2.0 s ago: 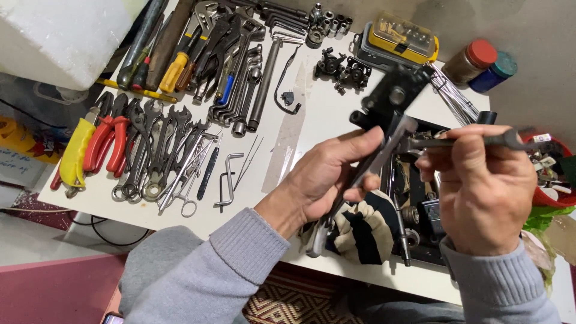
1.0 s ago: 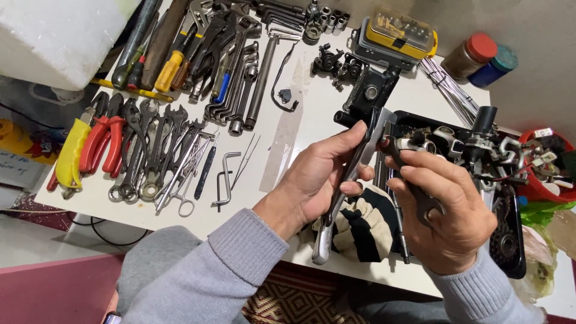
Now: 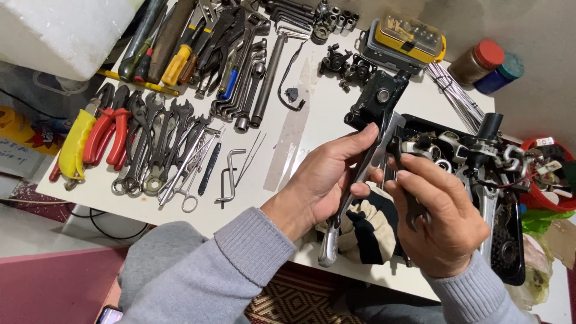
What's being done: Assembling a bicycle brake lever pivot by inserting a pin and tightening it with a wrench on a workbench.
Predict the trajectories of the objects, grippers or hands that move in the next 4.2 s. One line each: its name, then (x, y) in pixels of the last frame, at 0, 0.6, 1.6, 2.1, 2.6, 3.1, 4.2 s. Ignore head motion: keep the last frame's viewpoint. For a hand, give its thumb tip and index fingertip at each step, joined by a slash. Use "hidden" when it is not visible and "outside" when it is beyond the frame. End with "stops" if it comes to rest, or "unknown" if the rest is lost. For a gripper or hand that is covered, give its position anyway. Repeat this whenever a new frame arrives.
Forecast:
dark open-end wrench: (405, 184) (441, 168) (461, 170) (392, 188) (400, 187) (391, 190) (390, 185)
right hand: (390, 180)/(405, 176) (419, 173)/(432, 157) (441, 178)/(462, 162) (383, 194)/(389, 182) (390, 183)/(407, 178) (382, 187)/(387, 180) (379, 183)/(388, 174)

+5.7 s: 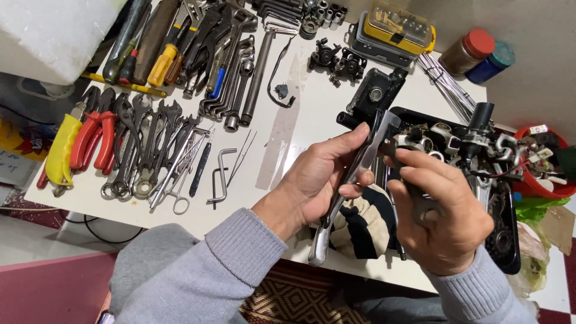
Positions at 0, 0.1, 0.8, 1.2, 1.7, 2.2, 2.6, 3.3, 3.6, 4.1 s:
silver brake lever with black housing: (365, 155) (365, 155) (366, 161) (367, 161) (374, 164) (372, 158) (366, 159) stops
dark open-end wrench: (408, 180) (401, 182) (420, 173) (408, 179) (452, 155) (482, 151) (415, 183) (404, 187) (407, 183) (431, 163)
left hand: (360, 127)/(375, 144) (360, 127)/(372, 146) (366, 134)/(381, 149) (367, 135)/(381, 149) (374, 139)/(388, 156) (368, 132)/(393, 152) (363, 130)/(383, 149) (360, 129)/(371, 146) (360, 132)/(374, 148) (362, 132)/(371, 151)
right hand: (391, 179)/(411, 172) (387, 179)/(402, 172) (400, 174)/(411, 162) (391, 178)/(401, 168) (438, 156)/(443, 140) (494, 149)/(489, 140) (399, 181)/(415, 173) (389, 184)/(397, 176) (392, 183)/(397, 171) (419, 176)/(435, 151)

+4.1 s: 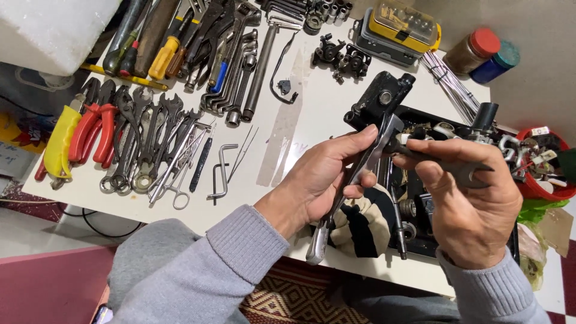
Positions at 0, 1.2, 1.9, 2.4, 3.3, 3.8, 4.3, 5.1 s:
silver brake lever with black housing: (370, 157) (370, 158) (373, 162) (392, 169) (376, 163) stops
dark open-end wrench: (437, 161) (420, 182) (436, 169) (490, 150) (421, 185) (423, 185) (451, 165) (417, 190)
left hand: (367, 128)/(376, 148) (368, 128)/(385, 147) (374, 134)/(382, 154) (391, 145)/(406, 164) (376, 136)/(387, 155) (376, 138)/(383, 158) (377, 139)/(393, 154) (376, 136)/(393, 154)
right hand: (425, 174)/(441, 149) (400, 185)/(419, 176) (419, 178)/(434, 162) (496, 150)/(492, 139) (403, 186)/(418, 179) (405, 187)/(422, 178) (443, 173)/(448, 159) (403, 195)/(415, 187)

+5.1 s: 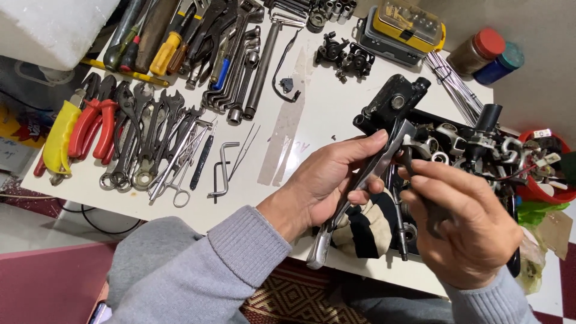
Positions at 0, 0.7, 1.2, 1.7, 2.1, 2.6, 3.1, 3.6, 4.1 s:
silver brake lever with black housing: (379, 162) (381, 164) (395, 169) (377, 159) (377, 160) (385, 166) (397, 175) (378, 161) (376, 160)
dark open-end wrench: (421, 189) (441, 173) (486, 152) (442, 182) (404, 195) (451, 174) (494, 147) (462, 180) (411, 190)
left hand: (381, 135)/(397, 153) (382, 136)/(390, 156) (395, 148)/(405, 167) (376, 132)/(389, 150) (377, 133)/(389, 154) (386, 140)/(390, 162) (398, 153)/(406, 172) (377, 132)/(401, 156) (375, 134)/(388, 153)
right hand: (406, 194)/(419, 186) (425, 182)/(440, 167) (494, 144)/(488, 137) (420, 188)/(444, 176) (396, 188)/(404, 183) (436, 183)/(454, 160) (496, 142)/(491, 132) (445, 186)/(472, 171) (395, 191)/(410, 182)

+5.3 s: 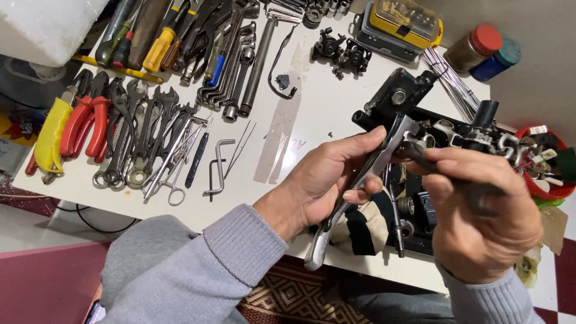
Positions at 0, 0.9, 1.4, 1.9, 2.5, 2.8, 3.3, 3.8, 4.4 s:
silver brake lever with black housing: (377, 158) (377, 159) (391, 169) (373, 157) (372, 156) (370, 156) (368, 154) (366, 153) (373, 149)
dark open-end wrench: (447, 176) (416, 181) (480, 149) (441, 177) (399, 183) (389, 185) (386, 183) (387, 183) (420, 182)
left hand: (377, 130)/(393, 151) (377, 133)/(389, 151) (390, 145)/(411, 157) (372, 128)/(393, 148) (369, 126)/(385, 148) (368, 125)/(391, 150) (365, 121)/(388, 144) (364, 121)/(383, 144) (368, 120)/(380, 142)
right hand: (427, 181)/(452, 169) (400, 184)/(412, 173) (485, 146)/(484, 134) (425, 183)/(445, 171) (384, 189)/(392, 180) (381, 189)/(386, 184) (376, 190)/(381, 178) (377, 188)/(379, 178) (403, 182)/(421, 171)

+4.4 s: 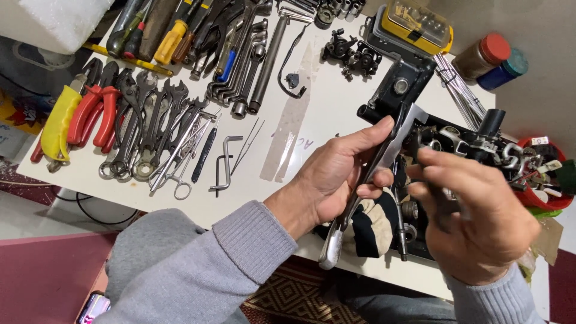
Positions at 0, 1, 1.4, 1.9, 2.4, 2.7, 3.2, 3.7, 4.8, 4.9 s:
silver brake lever with black housing: (385, 150) (388, 151) (385, 148) (389, 149) (392, 148) (390, 149) (384, 151) (389, 156) (335, 119) (337, 114)
dark open-end wrench: (432, 184) (498, 168) (511, 169) (449, 187) (426, 188) (414, 184) (408, 185) (423, 184) (362, 168) (361, 163)
left hand: (383, 120)/(392, 143) (381, 122)/(412, 131) (377, 115)/(414, 122) (381, 114)/(411, 136) (385, 117)/(420, 136) (382, 117)/(423, 142) (378, 119)/(413, 137) (383, 123)/(417, 144) (336, 84)/(349, 93) (335, 83)/(349, 89)
right hand: (413, 184)/(434, 173) (484, 171)/(496, 158) (499, 179)/(510, 164) (429, 190)/(440, 179) (406, 188)/(415, 183) (401, 188)/(405, 184) (395, 182)/(405, 183) (405, 174)/(424, 173) (363, 168)/(357, 158) (364, 168)/(351, 155)

